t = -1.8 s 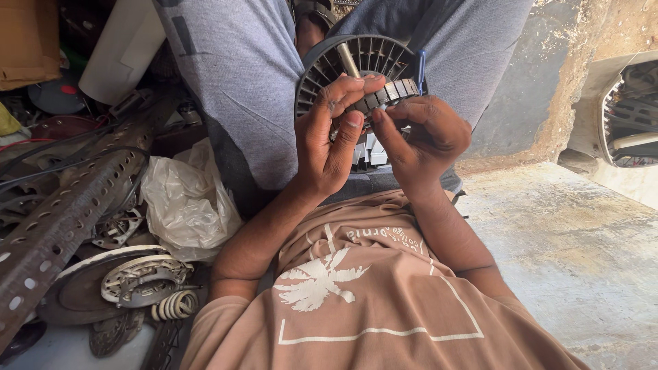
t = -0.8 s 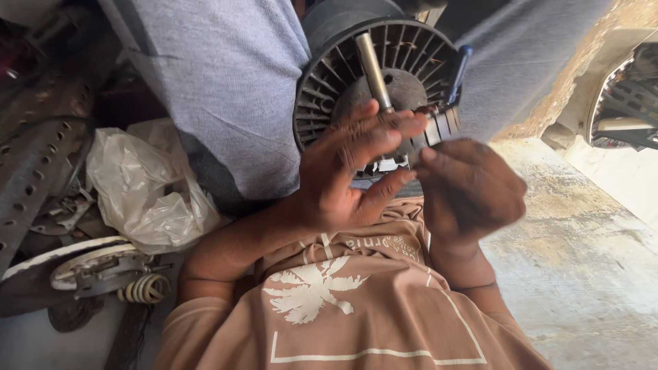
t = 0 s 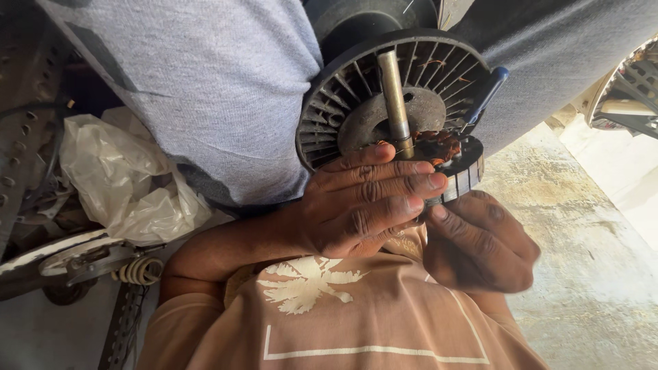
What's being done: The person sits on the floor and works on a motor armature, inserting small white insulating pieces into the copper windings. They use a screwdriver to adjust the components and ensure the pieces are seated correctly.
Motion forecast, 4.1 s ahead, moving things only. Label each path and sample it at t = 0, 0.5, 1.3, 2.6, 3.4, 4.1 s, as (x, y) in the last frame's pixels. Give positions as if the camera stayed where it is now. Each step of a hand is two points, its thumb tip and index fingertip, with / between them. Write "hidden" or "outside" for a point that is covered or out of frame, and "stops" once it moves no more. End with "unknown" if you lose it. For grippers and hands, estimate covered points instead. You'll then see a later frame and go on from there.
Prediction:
motor armature with copper windings and shaft: (419, 170) (405, 160) (398, 162) (453, 227) (453, 227) (483, 191)
small white insulating piece: hidden hidden hidden (423, 288) (536, 195) (603, 67)
left hand: (420, 222)/(416, 200) (414, 218)/(408, 191) (403, 221)/(396, 202) (421, 302)/(413, 294) (386, 250)/(390, 153) (513, 231)/(547, 166)
right hand: (427, 201)/(439, 200) (430, 206)/(432, 205) (435, 203)/(436, 205) (432, 282)/(433, 281) (508, 202)/(542, 195) (604, 109)/(616, 52)

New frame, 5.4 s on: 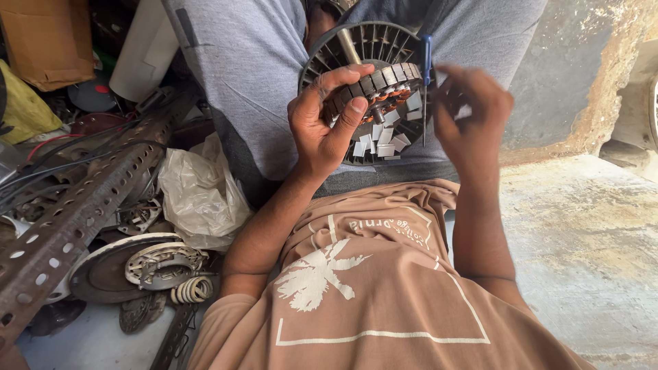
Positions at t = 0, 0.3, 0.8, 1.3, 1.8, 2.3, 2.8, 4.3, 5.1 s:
blue-handled screwdriver: (426, 82) (428, 75) (512, 98) (432, 142) (416, 152) (409, 156) (402, 161) (454, 129) (426, 156)
left hand: (361, 99)/(356, 74) (357, 96)/(357, 72) (355, 94)/(355, 70) (374, 105)/(357, 63) (381, 106)/(364, 61) (385, 123)/(395, 54) (384, 122)/(408, 66) (397, 118)/(395, 63) (379, 107)/(390, 62)
right hand: (430, 96)/(432, 67) (428, 84)/(435, 48) (489, 90)/(515, 86) (431, 137)/(450, 138) (421, 165)/(412, 148) (393, 171)/(400, 159) (367, 184)/(392, 170) (471, 105)/(426, 125) (442, 177)/(421, 164)

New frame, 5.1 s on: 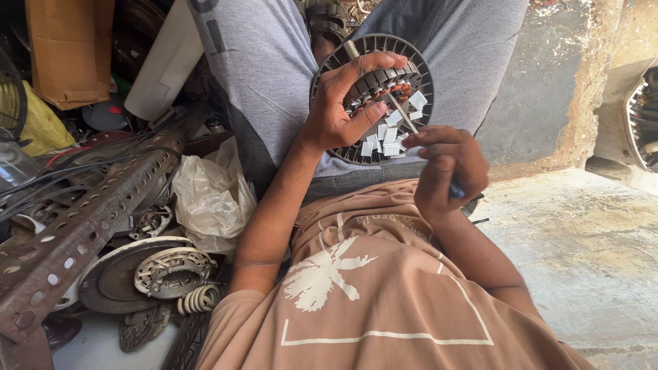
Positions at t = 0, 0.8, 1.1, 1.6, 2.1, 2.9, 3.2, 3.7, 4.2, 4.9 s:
blue-handled screwdriver: (428, 149) (430, 143) (428, 140) (404, 150) (397, 146) (438, 149) stops
small white insulating piece: hidden hidden hidden hidden hidden (456, 123) (437, 108) (436, 107) (380, 140) (363, 99)
left hand: (384, 104)/(393, 62) (389, 95)/(393, 62) (390, 94)/(394, 60) (391, 93)/(398, 60) (389, 91)/(397, 60) (344, 123)/(325, 90) (331, 137)/(319, 127) (361, 144)/(357, 135) (375, 145)/(376, 142) (324, 109)/(324, 86)
right hand: (445, 157)/(424, 152) (457, 152)/(427, 148) (460, 151)/(421, 142) (407, 163)/(394, 165) (392, 162)/(393, 168) (433, 118)/(437, 99) (415, 103)/(417, 88) (413, 104)/(411, 94) (389, 141)/(392, 136) (359, 105)/(375, 100)

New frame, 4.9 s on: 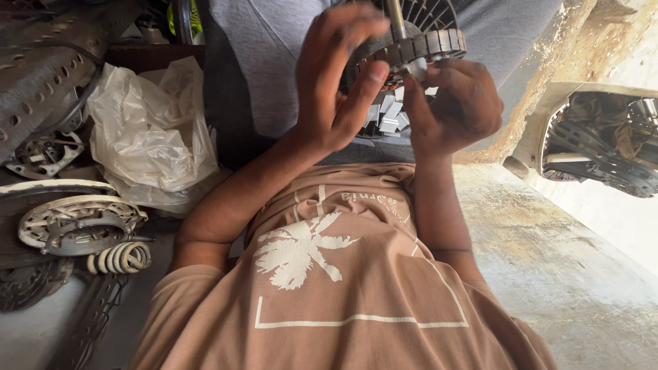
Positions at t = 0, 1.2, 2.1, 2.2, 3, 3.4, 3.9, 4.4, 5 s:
motor armature with copper windings and shaft: (407, 53) (418, 50) (418, 47) (418, 45) (412, 54) (409, 64) (403, 72) (400, 70) (393, 71)
small white insulating piece: (415, 70) (412, 64) (407, 60) (404, 58) (403, 57) hidden hidden hidden hidden
left hand: (380, 72)/(383, 37) (384, 84)/(411, 25) (410, 82)/(402, 22) (409, 82)/(401, 21) (410, 77)/(400, 22) (410, 87)/(400, 30) (405, 92)/(399, 47) (395, 86)/(398, 55) (392, 97)/(398, 58)
right hand: (406, 76)/(430, 77) (402, 67)/(424, 62) (415, 68)/(417, 53) (417, 72)/(415, 52) (407, 46)/(414, 55) (404, 62)/(406, 63) (416, 73)/(419, 70) (429, 92)/(425, 99) (411, 93)/(422, 94)

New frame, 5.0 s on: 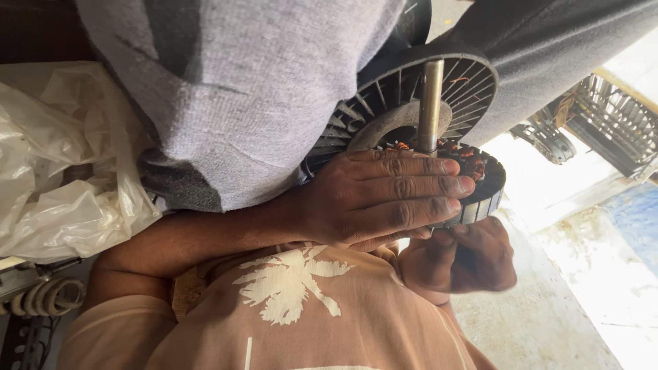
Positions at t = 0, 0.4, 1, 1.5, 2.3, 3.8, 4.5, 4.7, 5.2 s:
motor armature with copper windings and shaft: (436, 183) (436, 184) (480, 184) (480, 184) (480, 184) (398, 211) (460, 162) (484, 204) (477, 189)
small white insulating piece: hidden hidden (439, 280) (430, 301) (441, 283) (424, 286) (523, 241) (519, 245) (525, 246)
left hand: (431, 239)/(459, 209) (433, 250)/(461, 207) (444, 294)/(440, 283) (439, 321)/(425, 302) (436, 306)/(436, 299) (428, 284)/(436, 303) (483, 233)/(513, 213) (528, 303)/(553, 248) (533, 272)/(537, 227)
right hand: (451, 227)/(460, 226) (450, 220)/(461, 224) (446, 268)/(440, 256) (417, 301)/(437, 277) (435, 270)/(449, 264) (422, 287)/(450, 277) (511, 240)/(532, 250) (510, 241)/(530, 253) (517, 244)/(527, 254)

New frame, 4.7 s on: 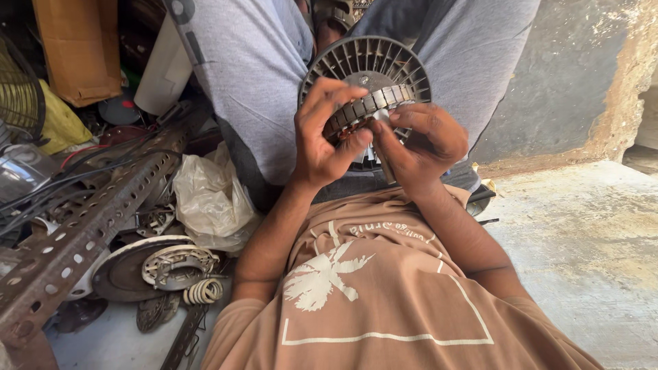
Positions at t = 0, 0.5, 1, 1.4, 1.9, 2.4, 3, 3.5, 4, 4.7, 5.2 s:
left hand: (367, 132)/(360, 94) (364, 114)/(367, 95) (374, 130)/(366, 96) (376, 125)/(364, 98) (382, 142)/(371, 115) (372, 137)/(370, 119) (361, 121)/(373, 105) (369, 125)/(376, 104) (373, 138)/(373, 118) (375, 139)/(369, 123) (372, 137)/(368, 121)
right hand: (379, 119)/(396, 119) (376, 115)/(391, 119) (382, 125)/(386, 112) (385, 119)/(389, 115) (387, 131)/(396, 111) (386, 148)/(398, 121) (377, 146)/(391, 139) (382, 144)/(404, 132) (384, 127)/(390, 118) (379, 129)/(392, 126) (373, 140)/(397, 131)

